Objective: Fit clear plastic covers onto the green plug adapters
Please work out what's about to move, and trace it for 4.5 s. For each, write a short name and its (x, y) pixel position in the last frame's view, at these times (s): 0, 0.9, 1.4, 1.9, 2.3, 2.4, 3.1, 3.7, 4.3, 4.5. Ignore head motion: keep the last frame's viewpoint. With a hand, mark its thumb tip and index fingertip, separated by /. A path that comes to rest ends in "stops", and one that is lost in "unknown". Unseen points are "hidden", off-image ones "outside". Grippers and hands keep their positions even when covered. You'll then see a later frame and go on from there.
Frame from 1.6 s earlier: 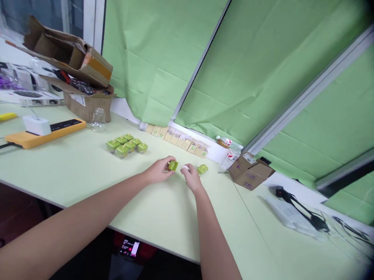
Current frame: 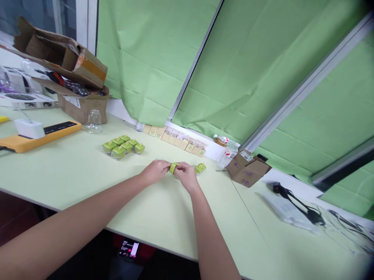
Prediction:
green plug adapter: (172, 168) (167, 161) (169, 164) (169, 166) (167, 167) (169, 164) (174, 165) (174, 167) (174, 162) (171, 158)
left hand: (167, 168)/(173, 171) (169, 166)/(173, 156) (169, 169)/(176, 159) (168, 169)/(177, 161) (168, 168)/(177, 160) (169, 168)/(176, 159) (171, 171)/(178, 157) (170, 166)/(171, 165) (172, 161)/(173, 162) (169, 158)/(169, 158)
right hand: (172, 169)/(173, 168) (184, 162)/(186, 163) (173, 165)/(172, 165) (172, 166)/(171, 166) (172, 165)/(167, 165) (173, 164)/(170, 163) (175, 164)/(175, 162) (173, 166)/(172, 164) (174, 161)/(175, 160) (179, 164)/(181, 163)

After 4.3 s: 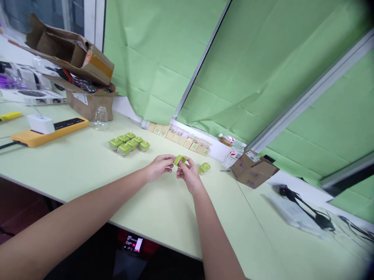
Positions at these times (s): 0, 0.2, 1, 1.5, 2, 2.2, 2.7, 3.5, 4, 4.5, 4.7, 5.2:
green plug adapter: (180, 161) (176, 156) (176, 156) (177, 160) (178, 162) (174, 154) (172, 153) stops
small white insert: (184, 174) (184, 174) (221, 185) (245, 192) (219, 159) (197, 149) (183, 156) (177, 159) stops
left hand: (178, 160)/(178, 161) (175, 156)/(174, 157) (174, 156)/(172, 156) (176, 159)/(175, 160) (177, 160)/(177, 161) (173, 152)/(172, 154) (172, 150)/(170, 153) (173, 153)/(170, 156) stops

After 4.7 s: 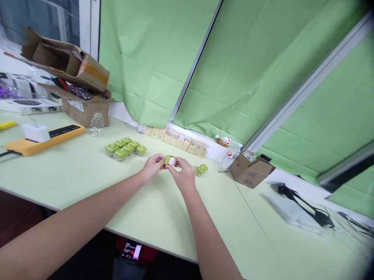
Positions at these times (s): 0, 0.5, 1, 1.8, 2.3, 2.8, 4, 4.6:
green plug adapter: (167, 160) (168, 159) (172, 168) (181, 166) (170, 167) (166, 170) (137, 154) (136, 153)
clear plastic cover: hidden hidden hidden (162, 166) (166, 171) (165, 174) (137, 158) (136, 158)
left hand: (169, 157)/(167, 160) (169, 156)/(167, 160) (171, 163)/(170, 166) (163, 171)/(164, 157) (170, 178)/(172, 167) (170, 176)/(172, 169) (134, 157)/(139, 149) (142, 154)/(137, 154)
right hand: (169, 166)/(172, 159) (167, 165)/(174, 156) (169, 170)/(171, 165) (181, 161)/(182, 162) (173, 163)/(171, 163) (170, 167)/(169, 167) (177, 166)/(176, 168) (177, 168)/(175, 169)

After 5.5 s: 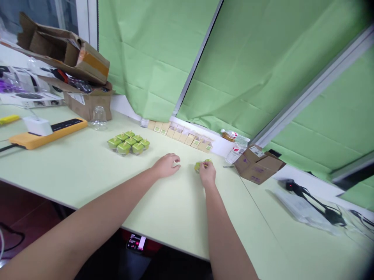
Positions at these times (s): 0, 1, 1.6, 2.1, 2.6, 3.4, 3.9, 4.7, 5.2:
green plug adapter: (199, 166) (187, 158) (182, 160) (183, 160) (175, 156) (170, 151) (176, 154) (182, 155) (181, 159)
clear plastic cover: (198, 170) (183, 163) (180, 165) (181, 166) (171, 168) stops
left hand: (180, 167)/(181, 163) (178, 165)/(186, 155) (180, 166)/(190, 159) (180, 167)/(190, 157) (178, 161)/(183, 151) (172, 148)/(172, 147) (178, 153)/(179, 148) (184, 157)/(184, 156) (182, 161)/(182, 163)
right hand: (201, 162)/(201, 164) (184, 160)/(184, 158) (182, 163)/(182, 162) (184, 163)/(183, 162) (188, 161)/(185, 158) (190, 172)/(183, 163) (179, 157)/(179, 156) (187, 155)/(186, 155) (186, 159)/(184, 159)

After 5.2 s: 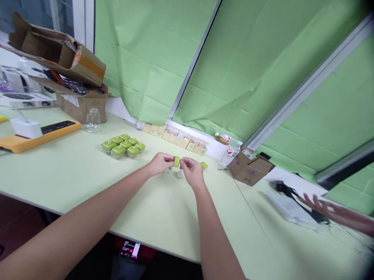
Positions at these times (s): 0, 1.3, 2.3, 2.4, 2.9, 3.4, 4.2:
green plug adapter: (176, 162) (192, 166) (172, 177) stops
left hand: (177, 164)/(177, 166) (172, 153)/(170, 151) (175, 158)/(175, 154) (176, 158)/(176, 155) (176, 163)/(182, 159) (177, 162)/(181, 160) (171, 177)/(178, 169)
right hand: (181, 161)/(179, 162) (192, 162)/(192, 160) (174, 173)/(173, 175) (174, 174)/(173, 176) (178, 162)/(177, 163) (179, 161)/(180, 163) (187, 162)/(188, 161)

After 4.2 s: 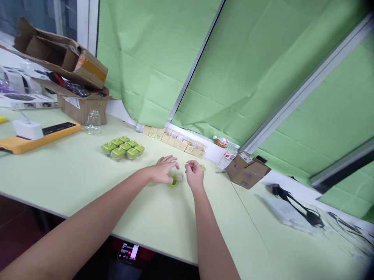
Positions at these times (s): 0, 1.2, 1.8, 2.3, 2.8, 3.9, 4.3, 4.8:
green plug adapter: (173, 180) (175, 169) (176, 164) (180, 163) (180, 164) (173, 156) stops
small white insert: (180, 177) (180, 177) (180, 177) (180, 177) (180, 177) (178, 177) (182, 164) (182, 161)
left hand: (170, 180)/(177, 172) (174, 170)/(179, 168) (175, 169)/(179, 164) (174, 164)/(180, 156) (179, 162)/(179, 163) (172, 153)/(171, 153) stops
right hand: (186, 165)/(186, 164) (178, 168)/(175, 170) (178, 163)/(178, 161) (181, 163)/(180, 162) (180, 163)/(179, 161) (177, 174)/(179, 174) (181, 164)/(182, 161) (181, 163)/(184, 160)

